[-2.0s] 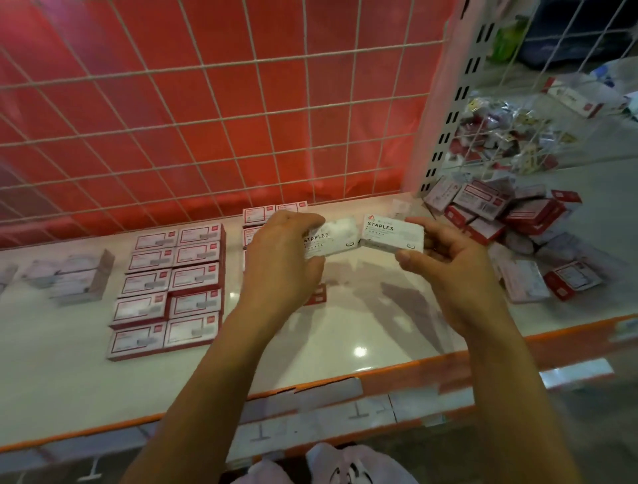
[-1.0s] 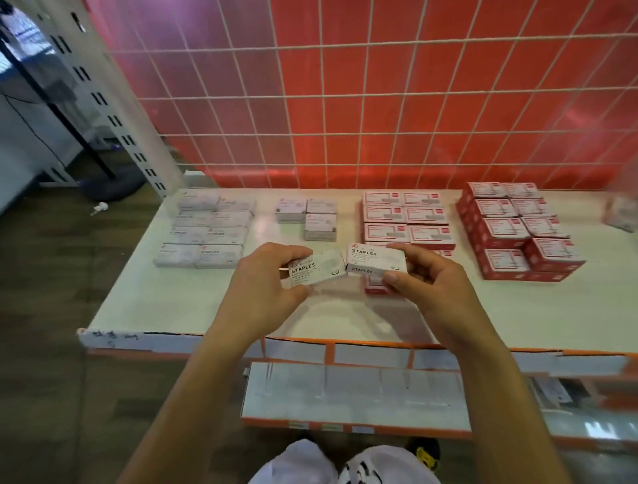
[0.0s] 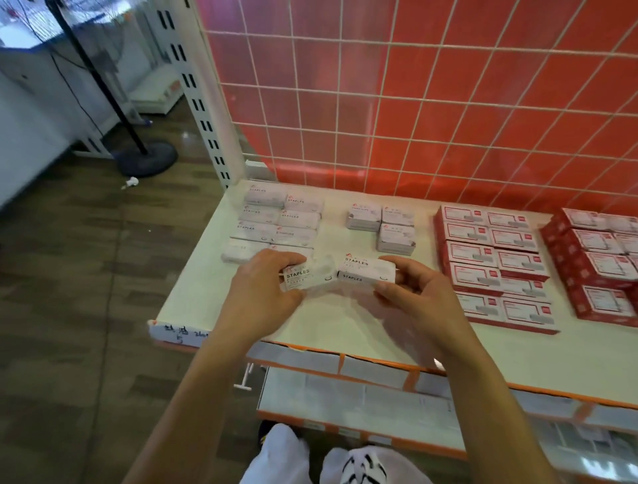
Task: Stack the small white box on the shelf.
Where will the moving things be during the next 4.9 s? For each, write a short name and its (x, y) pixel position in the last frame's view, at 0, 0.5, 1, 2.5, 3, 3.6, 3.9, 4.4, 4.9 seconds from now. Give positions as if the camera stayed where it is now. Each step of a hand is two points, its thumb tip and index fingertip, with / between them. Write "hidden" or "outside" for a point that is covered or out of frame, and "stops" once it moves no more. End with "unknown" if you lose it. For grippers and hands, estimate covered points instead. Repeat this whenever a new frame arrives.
white staples box: (308, 274) (259, 257) (249, 241) (263, 214) (263, 216) (267, 215) stops
white staples box: (366, 270) (299, 248) (300, 194) (283, 189) (283, 189) (297, 196) stops
left hand: (302, 291)/(302, 255) (238, 265)/(246, 233) (228, 248)/(237, 218) (236, 225)/(240, 197) (236, 223)/(242, 199) (243, 219)/(242, 184) (242, 216)/(245, 181) (259, 187)/(266, 169) (266, 195)/(288, 194)
right hand: (375, 289)/(375, 258) (308, 265)/(317, 236) (309, 203)/(315, 185) (264, 219)/(259, 201) (292, 215)/(289, 197) (302, 207)/(308, 187) (305, 207)/(310, 201) (293, 202)/(297, 177) (286, 205)/(291, 188)

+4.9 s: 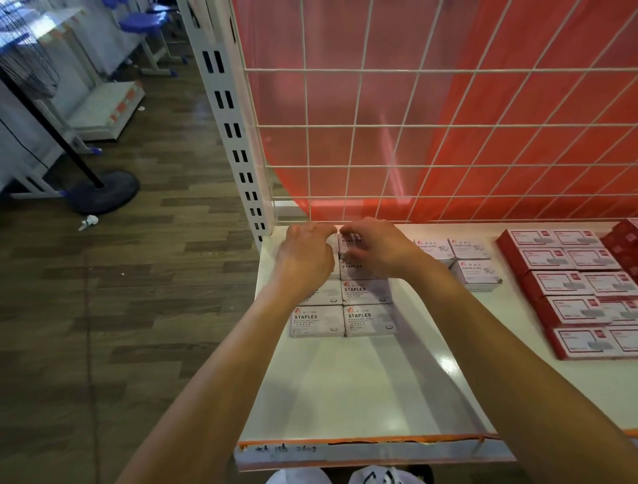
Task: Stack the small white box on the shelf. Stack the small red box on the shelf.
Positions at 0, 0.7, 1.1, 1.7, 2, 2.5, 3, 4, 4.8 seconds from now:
left hand: (322, 246)/(337, 237) (307, 230)/(300, 216) (299, 230)/(296, 217) (406, 264)/(406, 235) (552, 301)/(545, 269) outside outside outside outside
right hand: (344, 253)/(340, 231) (368, 238)/(367, 215) (375, 252)/(372, 217) (433, 281)/(433, 241) (577, 324)/(574, 278) outside outside outside outside

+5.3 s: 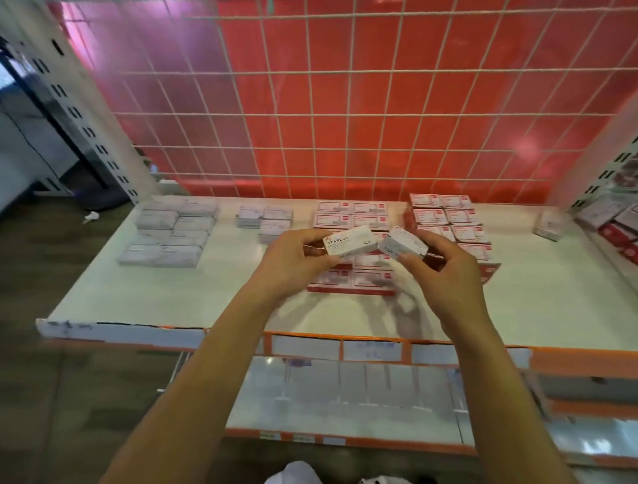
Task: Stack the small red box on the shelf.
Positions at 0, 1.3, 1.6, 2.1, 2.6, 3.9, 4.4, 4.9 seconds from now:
white staples box: (350, 242) (167, 235) (132, 234) (145, 235) stops
small thick white box: (404, 244) (216, 239) (193, 244) (188, 247) (185, 247) (228, 228) (242, 229) (241, 227)
left hand: (338, 259)/(341, 229) (161, 248)/(166, 227) (120, 244)/(133, 221) (123, 247)/(131, 222) (134, 240)/(126, 211) (221, 238)/(230, 214) (236, 239)/(242, 219) (234, 238)/(238, 216)
right hand: (400, 250)/(413, 227) (218, 252)/(228, 221) (198, 257)/(206, 229) (193, 260)/(203, 234) (188, 254)/(205, 231) (250, 239)/(262, 217) (263, 239)/(275, 219) (260, 243)/(272, 224)

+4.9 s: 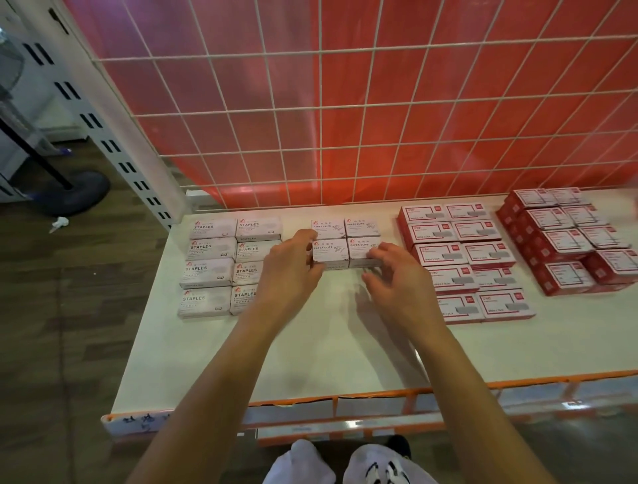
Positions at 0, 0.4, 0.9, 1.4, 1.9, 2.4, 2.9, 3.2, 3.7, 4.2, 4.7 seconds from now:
left hand: (321, 266)/(318, 236) (337, 265)/(327, 237) (433, 284)/(432, 246) (544, 298)/(550, 253) outside outside outside outside outside outside outside
right hand: (363, 271)/(369, 245) (372, 274)/(377, 240) (452, 285)/(448, 248) (581, 304)/(575, 272) outside outside outside outside outside outside outside

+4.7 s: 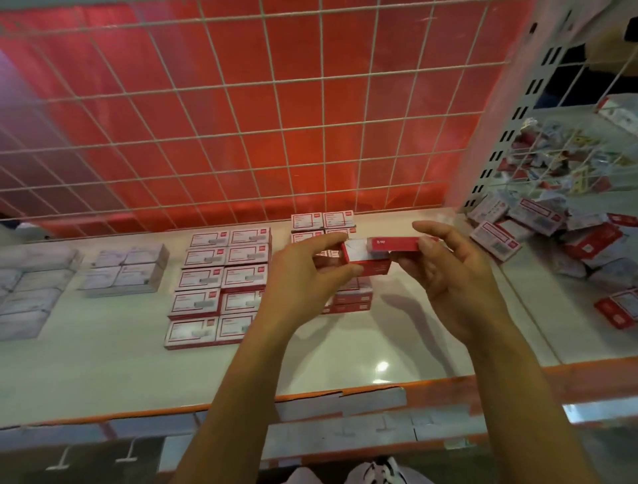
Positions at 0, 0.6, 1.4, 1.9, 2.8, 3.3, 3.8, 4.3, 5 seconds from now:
small thick red box: (365, 256) (292, 284) (273, 292) (242, 289) (170, 290) (185, 290) (212, 283) (258, 280) (282, 269)
flat red and white staples box: (401, 245) (333, 269) (297, 305) (245, 308) (244, 299) stops
left hand: (360, 264)/(347, 227) (280, 299)/(279, 262) (268, 300)/(269, 269) (231, 306)/(237, 276) (160, 304)/(153, 271) (173, 303)/(171, 269) (181, 265)/(201, 271) (231, 269)/(246, 270) (296, 282)/(282, 238)
right hand: (426, 241)/(413, 226) (349, 247)/(333, 253) (285, 289)/(280, 264) (255, 318)/(236, 266) (236, 310)/(253, 276) (238, 310)/(256, 283) (224, 295)/(220, 263) (275, 275)/(276, 248) (300, 299)/(293, 285)

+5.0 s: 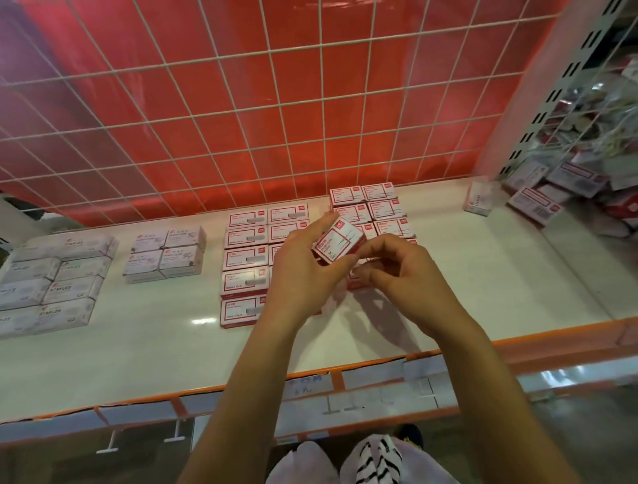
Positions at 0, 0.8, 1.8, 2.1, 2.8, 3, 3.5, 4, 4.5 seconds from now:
small thick red box: (338, 242) (363, 260) (368, 259) (369, 259) (362, 261) stops
white staples box: (480, 198) (480, 198) (480, 198) (480, 198) (480, 198) (480, 198) (485, 192) (483, 211) (454, 200)
flat red and white staples box: (535, 206) (535, 206) (535, 206) (535, 206) (535, 206) (535, 206) (529, 207) (516, 220) (503, 203)
left hand: (356, 253)/(336, 210) (374, 271)/(353, 232) (368, 262)/(341, 211) (380, 265)/(346, 218) (453, 235)/(447, 193) (486, 228)/(481, 191) (499, 206)/(466, 194) (488, 221)/(465, 206) (455, 215)/(443, 184)
right hand: (360, 270)/(355, 256) (403, 257)/(406, 228) (399, 267)/(404, 235) (395, 269)/(401, 235) (449, 249)/(459, 211) (482, 241)/(489, 212) (539, 219)/(550, 200) (522, 230)/(529, 209) (537, 186)/(520, 196)

